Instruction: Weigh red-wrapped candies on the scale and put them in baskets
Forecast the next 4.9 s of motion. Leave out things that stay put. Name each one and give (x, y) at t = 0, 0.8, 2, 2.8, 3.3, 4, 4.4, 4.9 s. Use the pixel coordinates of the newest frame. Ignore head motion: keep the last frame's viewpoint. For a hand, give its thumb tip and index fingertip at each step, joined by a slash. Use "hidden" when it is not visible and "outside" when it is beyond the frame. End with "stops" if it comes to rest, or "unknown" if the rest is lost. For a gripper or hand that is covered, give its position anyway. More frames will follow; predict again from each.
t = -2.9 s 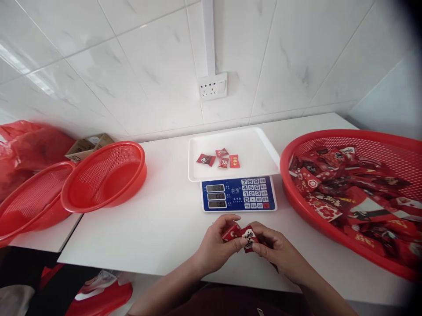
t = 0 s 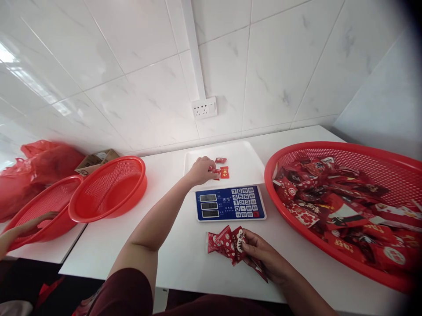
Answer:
small red and white candy: (215, 171) (209, 174) (211, 175) (213, 217) hidden hidden hidden (198, 238)
red polka-dot candy: (227, 241) (226, 241) (225, 240) (240, 224) (216, 211) (208, 174) stops
red candy with white label: (240, 241) (239, 241) (239, 240) (250, 228) (239, 215) (243, 209) (236, 205) (230, 200)
long dark red candy: (258, 267) (258, 267) (258, 267) (257, 255) (253, 246) (256, 242) (247, 236) (239, 229)
left hand: (218, 175)/(215, 172) (211, 164)/(213, 161) (214, 179)/(210, 176) (215, 207)/(220, 207) (217, 211)/(220, 218) (215, 241)/(219, 238) (217, 254)/(223, 250) (207, 251)/(209, 233)
right hand: (240, 243)/(234, 243) (239, 244)/(234, 243) (238, 244)/(235, 244) (248, 228)/(245, 228) (236, 217)/(234, 216) (239, 216)/(242, 217) (233, 211)/(237, 212) (225, 206)/(228, 204)

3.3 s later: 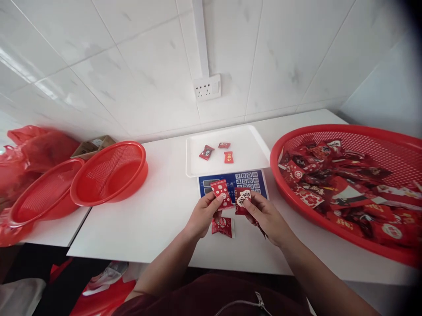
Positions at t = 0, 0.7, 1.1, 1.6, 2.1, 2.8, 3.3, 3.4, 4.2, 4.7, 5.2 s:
red candy with dark picture: (207, 152) (207, 152) (207, 152) (207, 152) (207, 152) (207, 152) (207, 152) (207, 152) (207, 152) (208, 148) (243, 215)
small red and white candy: hidden hidden hidden (203, 220) (201, 189) (216, 212) (227, 230) (227, 235) (250, 211) (250, 213) hidden
red polka-dot candy: (222, 194) (212, 159) stops
red candy with white label: (243, 198) (246, 193) (237, 189) (229, 184) (240, 191) (222, 163) stops
long dark red candy: (258, 226) (261, 222) (252, 217) (244, 211) (256, 221) (242, 235) (248, 234) (249, 234) (259, 234) (259, 235) (259, 243)
left hand: (223, 194)/(226, 201) (221, 222)/(224, 219) (222, 234)/(227, 231) (212, 232)/(214, 215) (207, 188)/(210, 178) (217, 228)/(221, 201) (233, 250)/(227, 203) (235, 249)/(228, 204) (214, 159)/(218, 151) (209, 152)/(210, 146) (247, 217)/(253, 202)
right hand: (243, 199)/(239, 199) (245, 198)/(246, 199) (239, 194)/(242, 195) (231, 189)/(232, 188) (241, 196)/(241, 196) (225, 217)/(219, 209) (225, 235)/(231, 237) (227, 233)/(235, 236) (252, 205)/(245, 206) (251, 207)/(244, 209) (252, 216)/(241, 213)

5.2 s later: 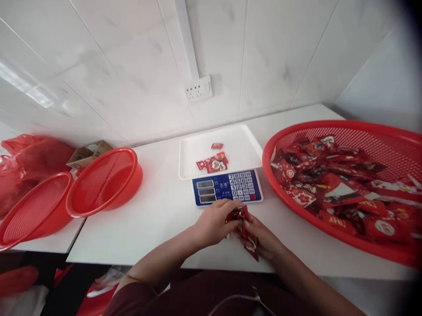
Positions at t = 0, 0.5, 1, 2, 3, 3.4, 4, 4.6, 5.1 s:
red candy with dark picture: (236, 215) (249, 214) (249, 213) (244, 217) (240, 219) (242, 219) (242, 218) (242, 219) (244, 227)
small red candy: (217, 146) (217, 146) (217, 146) (217, 146) (217, 146) hidden hidden (236, 203) (237, 217)
orange-red candy with yellow print: (222, 156) (222, 156) (222, 156) (222, 156) (222, 156) (222, 152) (222, 145) (225, 200) (223, 221)
red candy with round logo: (217, 224) (222, 224) (197, 150) (192, 153) stops
long dark red candy: (251, 243) (255, 234) (254, 235) (249, 237) (249, 239) (251, 241) (251, 240) (249, 240) (246, 244)
left hand: (238, 217)/(244, 202) (221, 230)/(222, 218) (197, 155)/(199, 150) (222, 229)/(226, 231) (210, 160)/(214, 155) (222, 158)/(225, 159) (220, 148)/(221, 148) (231, 202)/(228, 201) (234, 225)/(230, 222)
right hand: (243, 216)/(234, 212) (253, 209)/(248, 209) (250, 208)/(244, 208) (245, 210)/(240, 210) (243, 212)/(237, 212) (245, 214)/(239, 213) (244, 214)/(238, 214) (246, 213)/(239, 211) (240, 217)/(237, 217)

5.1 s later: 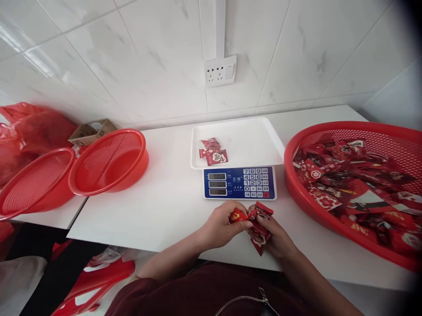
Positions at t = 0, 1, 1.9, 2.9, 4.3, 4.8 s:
red candy with dark picture: (257, 225) (253, 216) (254, 217) (256, 223) (268, 224) (278, 218)
orange-red candy with yellow print: (237, 216) hidden (191, 156) hidden hidden hidden
red candy with round logo: (211, 144) (211, 144) (211, 144) (211, 144) (232, 138) (126, 148)
red polka-dot candy: (204, 153) (213, 150) (202, 150) (248, 218) (253, 222) (260, 217)
red candy with white label: (217, 157) (217, 157) (217, 157) (217, 157) (226, 145) (126, 159)
long dark red candy: (260, 241) (258, 238) (259, 238) (257, 238) hidden (282, 239)
left hand: (251, 221)/(245, 218) (215, 154)/(213, 148) (198, 155)/(199, 159) (240, 201)/(246, 188) (230, 149)/(228, 149) (139, 159)/(134, 148)
right hand: (255, 214)/(250, 213) (255, 212)/(249, 211) (255, 211)/(249, 211) (255, 219)/(246, 216) (258, 224)/(253, 225) (265, 217)/(264, 216)

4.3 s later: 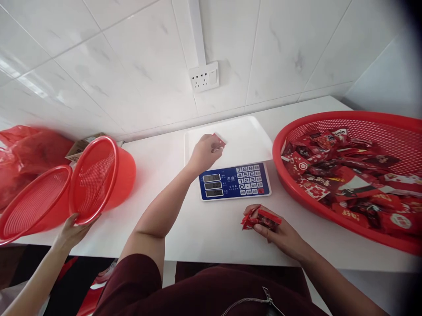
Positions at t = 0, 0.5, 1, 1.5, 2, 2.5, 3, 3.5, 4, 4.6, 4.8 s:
red candy with dark picture: (262, 220) (272, 214) (265, 209) (205, 198) hidden hidden hidden hidden hidden hidden hidden
red candy with round logo: (218, 141) (120, 162) hidden hidden hidden hidden hidden hidden hidden hidden hidden
red polka-dot candy: (249, 220) (256, 215) (248, 209) (195, 188) (155, 189) (123, 191) stops
red candy with white label: (216, 147) (121, 171) (138, 175) stops
long dark red candy: hidden (277, 233) (267, 230) (241, 208) hidden hidden hidden hidden (247, 217) (254, 214) (256, 213)
left hand: (221, 151)/(218, 151) (134, 170)/(128, 160) (214, 207)/(214, 187) (196, 187)/(195, 187) (153, 177)/(140, 164) (208, 198)/(210, 190) (190, 193)/(192, 191) (185, 190)/(189, 189) (229, 219)/(231, 210) (229, 220)/(234, 217) (230, 220)/(235, 218)
right hand: (253, 222)/(250, 222) (259, 214)/(259, 213) (249, 209)/(247, 210) (223, 211)/(224, 178) (264, 204)/(264, 188) (263, 201)/(261, 185) (262, 199)/(260, 186) (259, 199)/(261, 186) (239, 218)/(231, 194) (265, 204)/(261, 185) (266, 202)/(260, 186)

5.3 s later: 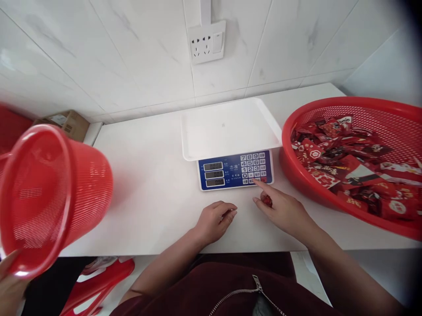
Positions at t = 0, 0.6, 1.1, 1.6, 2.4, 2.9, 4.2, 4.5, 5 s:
digital scale with white tray: (232, 146) (232, 145) (222, 146) stops
long dark red candy: (266, 200) (279, 195) (268, 193) (269, 193) (265, 192) (264, 191) (234, 137) stops
left hand: (234, 211)/(239, 209) (203, 189)/(195, 176) (190, 188)/(183, 177) (183, 186)/(183, 177) (170, 184)/(176, 178) (174, 185)/(179, 178) (225, 208)/(229, 203) (227, 210)/(232, 205) (240, 221)/(247, 216)
right hand: (257, 198)/(252, 180) (267, 192)/(267, 178) (256, 193)/(252, 181) (257, 191)/(257, 175) (256, 190)/(254, 173) (258, 189)/(252, 174) (215, 115)/(219, 99) (219, 106)/(225, 91) (309, 154)/(311, 142)

